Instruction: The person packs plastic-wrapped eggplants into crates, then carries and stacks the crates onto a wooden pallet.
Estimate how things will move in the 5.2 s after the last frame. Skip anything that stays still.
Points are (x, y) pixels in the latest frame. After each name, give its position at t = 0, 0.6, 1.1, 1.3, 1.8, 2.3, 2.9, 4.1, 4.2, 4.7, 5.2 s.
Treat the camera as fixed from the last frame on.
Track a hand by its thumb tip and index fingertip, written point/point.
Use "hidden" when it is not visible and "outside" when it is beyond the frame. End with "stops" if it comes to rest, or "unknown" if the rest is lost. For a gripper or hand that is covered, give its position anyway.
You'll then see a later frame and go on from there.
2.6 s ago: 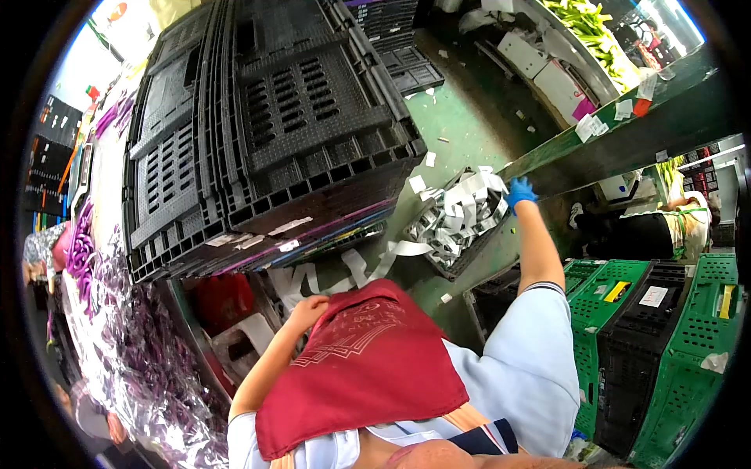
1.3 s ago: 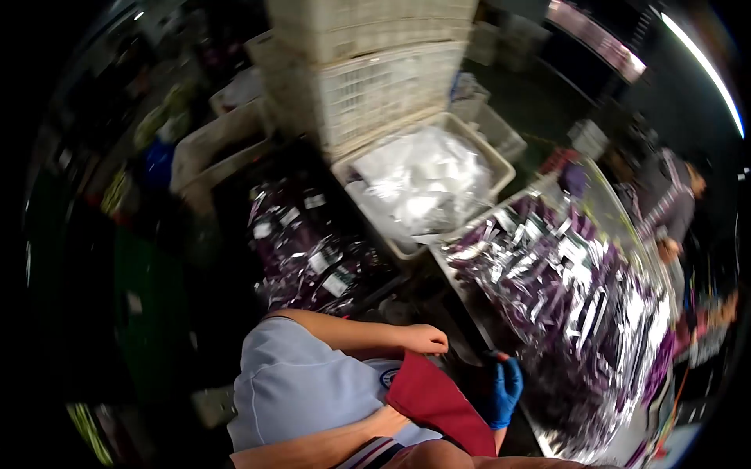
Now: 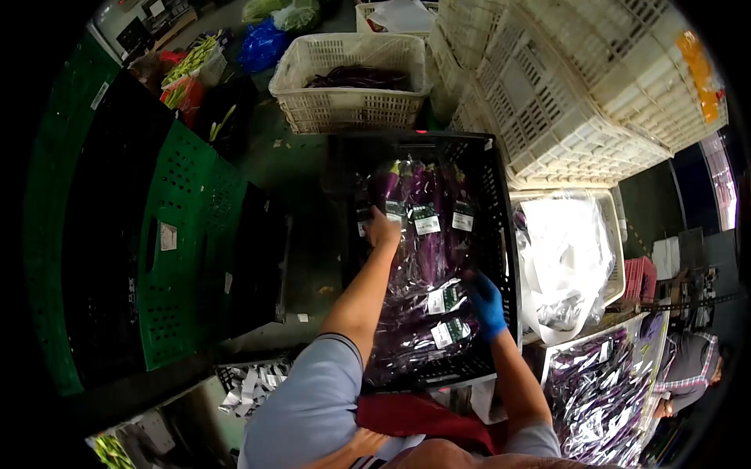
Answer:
plastic-wrapped eggplant pack: hidden hidden hidden hidden (606, 415) (606, 426) (626, 428) (382, 214) (387, 219) stops
plastic-wrapped eggplant pack: hidden hidden hidden hidden outside outside outside (423, 220) (431, 223) (424, 220) (424, 220)
plastic-wrapped eggplant pack: (392, 223) (380, 218) (401, 221) (424, 251) hidden hidden hidden hidden hidden hidden hidden
left hand: (394, 222)/(377, 211) (383, 221)/(363, 217) (403, 241)/(401, 224) (476, 242)/(477, 225) (609, 417)/(609, 406) (612, 428)/(614, 410) (634, 423)/(635, 420) (398, 236)/(389, 213) (423, 261)/(421, 239) (432, 258)/(422, 234) (447, 261)/(432, 246)
right hand: (467, 287)/(468, 275) (430, 237)/(432, 231) (428, 320)/(426, 307) (490, 378)/(495, 359) (603, 437)/(619, 436) outside outside (457, 236)/(462, 226) (467, 271)/(470, 257) outside outside

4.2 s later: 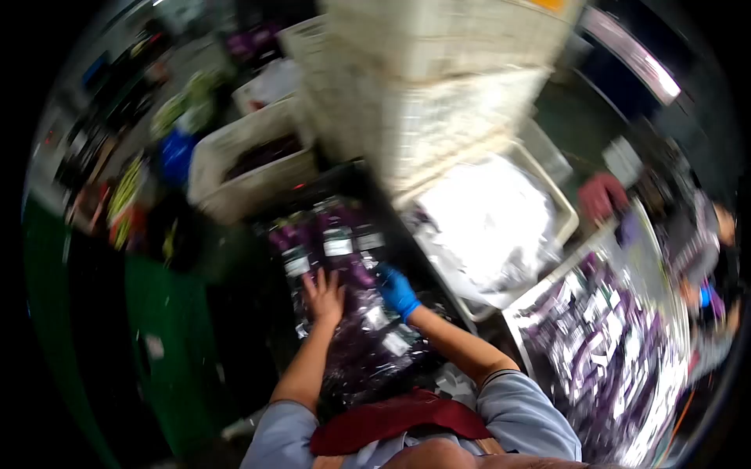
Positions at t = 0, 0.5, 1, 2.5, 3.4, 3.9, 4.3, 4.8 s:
plastic-wrapped eggplant pack: hidden (672, 432) (662, 393) (375, 239) stops
plastic-wrapped eggplant pack: hidden (630, 373) (630, 373) (630, 373) (632, 375) (654, 335) (406, 336) (372, 311)
plastic-wrapped eggplant pack: hidden hidden hidden hidden (649, 423) (682, 413) (547, 337) (415, 363)
left hand: (339, 290)/(328, 273) (352, 284)/(336, 268) (361, 281)/(345, 275) (391, 271)/(385, 256) (643, 372)/(638, 371) (631, 355)/(624, 351) (368, 345)/(360, 342) (342, 305)/(338, 303)
right hand: (376, 282)/(372, 269) (652, 394)/(661, 382) (660, 397)/(675, 388) (487, 384)/(488, 362) (659, 421)/(654, 421) unknown

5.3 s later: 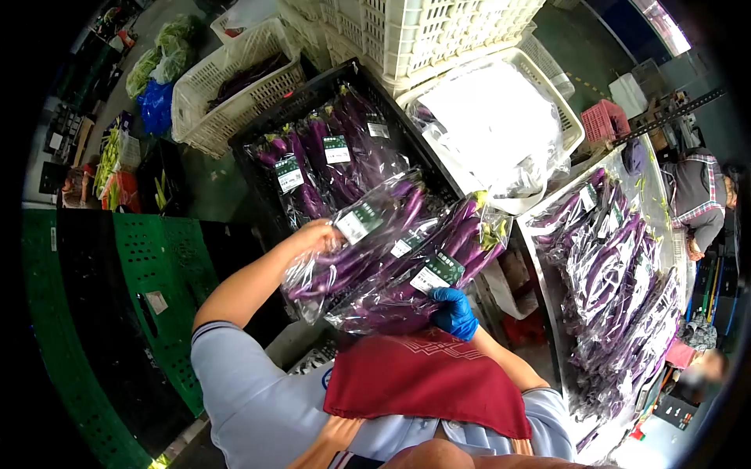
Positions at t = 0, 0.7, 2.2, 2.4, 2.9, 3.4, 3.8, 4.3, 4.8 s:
plastic-wrapped eggplant pack: (356, 238) (364, 233) (366, 239) (364, 233) (372, 234) stops
plastic-wrapped eggplant pack: (422, 272) (404, 265) (397, 269) stops
left hand: (332, 234)/(342, 230) (357, 224)/(353, 226) (364, 216)/(364, 226) (331, 251)/(336, 221) (319, 274)/(336, 239) (331, 253)/(337, 226) (364, 246)/(361, 210) (376, 264)/(362, 232) (393, 255)/(393, 227)
right hand: (436, 296)/(425, 279) (405, 264)/(395, 262) (405, 187)/(420, 177) (401, 188)/(414, 172) (404, 192)/(416, 178) (420, 215)/(404, 195) (419, 215)/(417, 187) (415, 231)/(414, 201) (426, 243)/(424, 220)

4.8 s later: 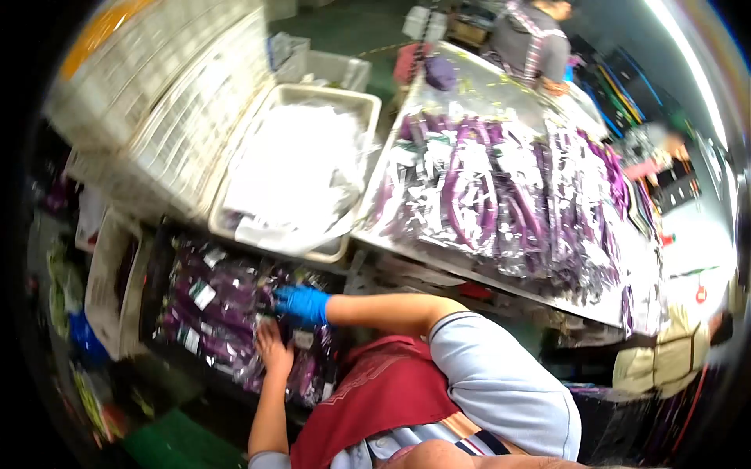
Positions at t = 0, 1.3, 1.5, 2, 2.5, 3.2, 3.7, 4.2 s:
plastic-wrapped eggplant pack: (229, 270) (223, 268) (223, 268) (216, 271) (217, 274) (193, 298) (214, 321) (410, 299)
left hand: (291, 340)/(272, 320) (220, 306)/(227, 305) (234, 299)/(237, 306) (218, 303)/(220, 304) (229, 299)/(220, 288) (190, 328)/(187, 312) (222, 394)/(205, 347) (376, 294)/(406, 255)
right hand: (290, 318)/(275, 304) (247, 279)/(251, 270) (244, 277)/(246, 272) (236, 275)/(237, 273) (235, 278)/(235, 276) (219, 306)/(217, 304) (278, 271)/(258, 238) (509, 286)/(477, 266)

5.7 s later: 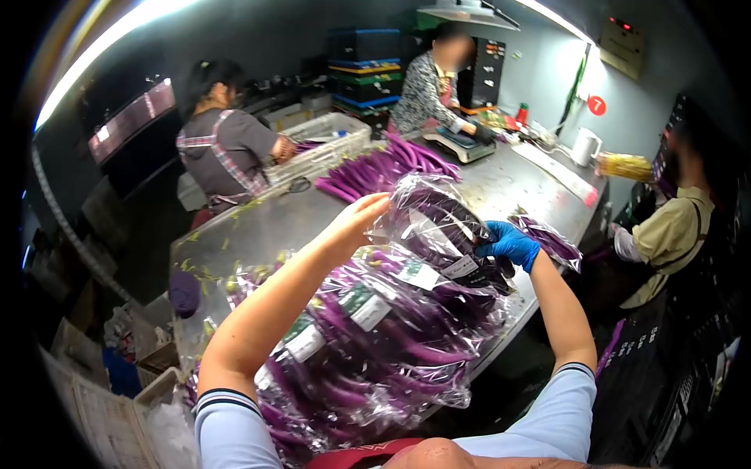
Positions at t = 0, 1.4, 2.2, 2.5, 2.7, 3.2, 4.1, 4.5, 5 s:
plastic-wrapped eggplant pack: (446, 234) (484, 201) (451, 205) (449, 207) (446, 206) (451, 191) (423, 128) (423, 128) hidden
plastic-wrapped eggplant pack: hidden hidden (392, 300) (392, 300) (392, 300) (392, 300) (283, 354) (272, 370) (178, 410)
left hand: (386, 201)/(393, 197) (373, 205)/(361, 189) (258, 236)/(252, 226) (237, 247)/(233, 238) (215, 253)/(211, 244) (202, 273)/(200, 266) (293, 370)/(286, 376) (257, 377)/(255, 369) (166, 443)/(167, 422)
right hand: (477, 255)/(471, 239) (485, 194)/(484, 195) (448, 196)/(453, 196) (446, 199)/(452, 198) (444, 194)/(447, 195) (448, 178)/(453, 181) (319, 316)/(308, 313) (331, 361)/(311, 347) (252, 408)/(233, 379)

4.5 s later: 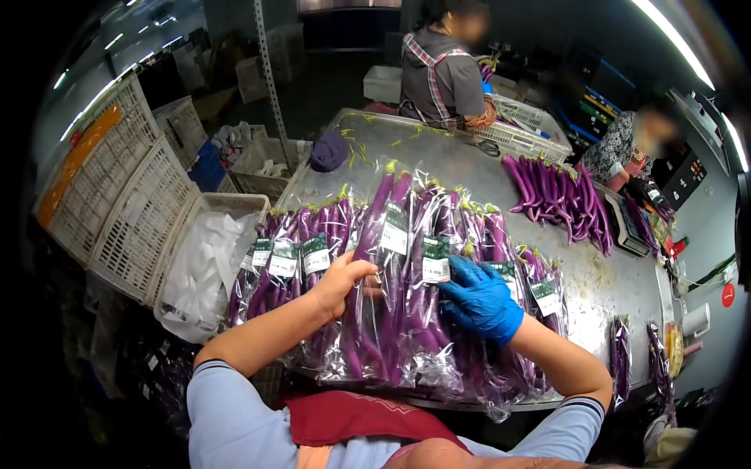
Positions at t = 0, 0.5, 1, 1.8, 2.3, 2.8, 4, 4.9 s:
plastic-wrapped eggplant pack: (379, 270) (269, 234) (127, 318) (164, 350) (160, 353) (168, 360) hidden hidden
plastic-wrapped eggplant pack: hidden hidden hidden hidden hidden (397, 398) (580, 322) (115, 285)
left hand: (374, 267)/(374, 259) (225, 250)/(248, 235) (121, 326)/(137, 315) (159, 351)/(161, 351) (151, 350)/(153, 349) (164, 356)/(165, 350) (178, 270)/(179, 270) (136, 315)/(159, 268)
right hand: (448, 306)/(444, 281) (363, 290)/(366, 252) (135, 337)/(139, 314) (168, 351)/(164, 342) (169, 351)/(164, 346) (300, 244)/(301, 236) (585, 333)/(592, 332) (206, 319)/(186, 290)

